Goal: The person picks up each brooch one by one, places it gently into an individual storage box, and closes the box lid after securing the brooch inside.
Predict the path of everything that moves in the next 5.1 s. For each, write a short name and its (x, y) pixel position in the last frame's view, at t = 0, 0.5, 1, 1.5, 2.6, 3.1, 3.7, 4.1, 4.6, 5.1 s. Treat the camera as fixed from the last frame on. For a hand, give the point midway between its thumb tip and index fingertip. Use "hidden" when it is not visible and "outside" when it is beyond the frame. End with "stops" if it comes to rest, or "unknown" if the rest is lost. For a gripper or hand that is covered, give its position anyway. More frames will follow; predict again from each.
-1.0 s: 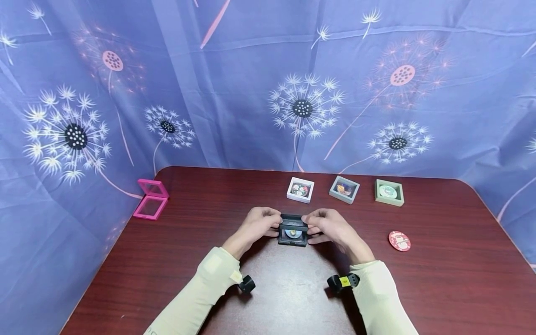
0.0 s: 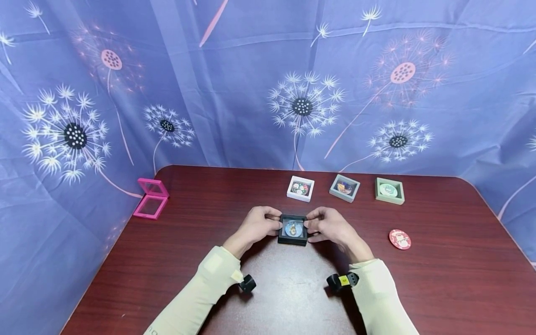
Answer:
black display box with blue brooch inside: (292, 230) (292, 230) (292, 231) (292, 231) (292, 231) (292, 231) (295, 231) (297, 230) (302, 228) (308, 226)
left hand: (285, 222) (285, 222) (285, 222) (285, 222) (286, 223) (286, 222) (268, 205) (255, 196) (240, 188) (227, 182)
right hand: (308, 223) (309, 224) (310, 225) (309, 225) (309, 224) (309, 223) (311, 223) (313, 222) (318, 220) (325, 218)

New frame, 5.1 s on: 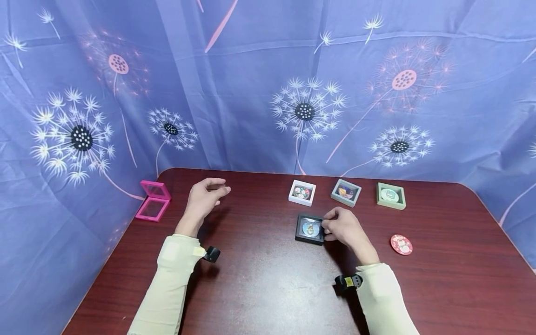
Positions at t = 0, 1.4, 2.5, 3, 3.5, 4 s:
black display box with blue brooch inside: (310, 230) (325, 225) (338, 223) (343, 223) (349, 223) (354, 222)
left hand: (230, 185) (197, 173) (181, 172) (176, 173) (171, 175) (161, 177)
right hand: (327, 222) (343, 219) (357, 219) (362, 218) (368, 217) (373, 217)

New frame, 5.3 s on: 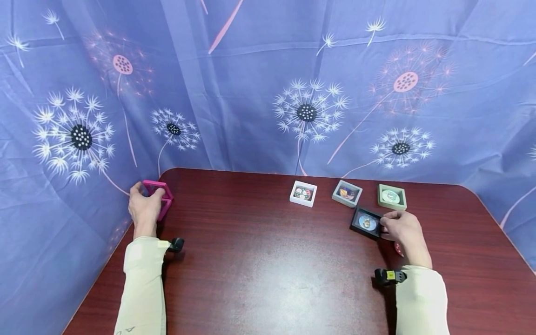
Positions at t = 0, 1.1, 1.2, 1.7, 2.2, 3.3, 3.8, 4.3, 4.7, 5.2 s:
black display box with blue brooch inside: (367, 223) (371, 223) (371, 223) (371, 223) (372, 223) (372, 223) (374, 222) (379, 222) stops
pink hinged display box: (160, 197) (161, 199) (161, 199) (161, 198) (164, 198) (176, 198) (183, 198) (197, 197) (204, 198) (212, 200)
left hand: (151, 186) (150, 200) (150, 201) (152, 200) (153, 198) (162, 186) (170, 186) (186, 185) (195, 186) (202, 186)
right hand: (388, 221) (392, 221) (392, 221) (393, 220) (392, 220) (392, 220) (394, 221) (398, 220) (402, 221) (407, 221)

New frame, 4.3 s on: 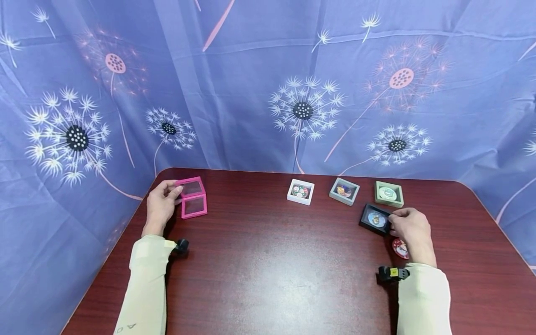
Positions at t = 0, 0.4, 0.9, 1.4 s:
pink hinged display box: (193, 197) (200, 198) (207, 199) (213, 199)
left hand: (182, 185) (191, 185) (198, 186) (205, 187)
right hand: (395, 217) (399, 218) (403, 218) (406, 224)

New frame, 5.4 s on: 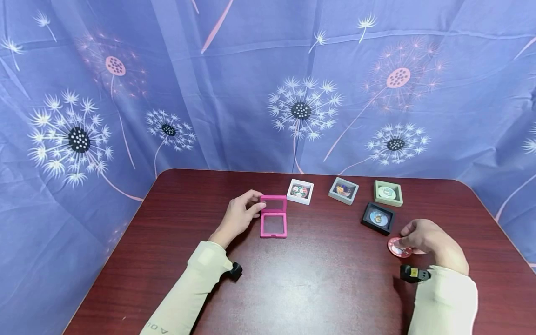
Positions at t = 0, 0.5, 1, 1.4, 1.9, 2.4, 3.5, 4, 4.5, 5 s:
pink hinged display box: (273, 216) (278, 218) (282, 219) (283, 220) (286, 221) stops
round red and white brooch: hidden hidden hidden (388, 243) (367, 231) (353, 225) (334, 222) (327, 222) (314, 221) (305, 220)
left hand: (267, 202) (272, 205) (276, 206) (278, 207) (280, 208) (281, 208) (284, 223) stops

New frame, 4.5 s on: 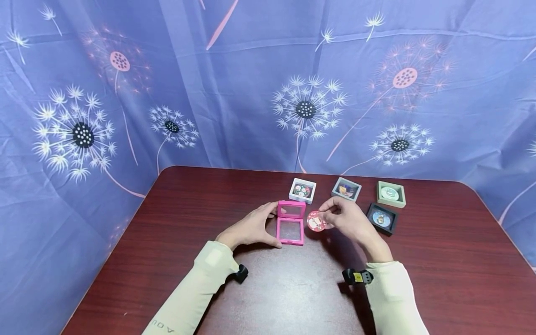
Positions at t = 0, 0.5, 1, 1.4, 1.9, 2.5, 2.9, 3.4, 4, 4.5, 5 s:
round red and white brooch: (317, 221) (307, 220) (301, 222) (300, 223) (298, 223) (293, 228) stops
right hand: (323, 214) (315, 213) (308, 215) (307, 216) (306, 217) (303, 221) stops

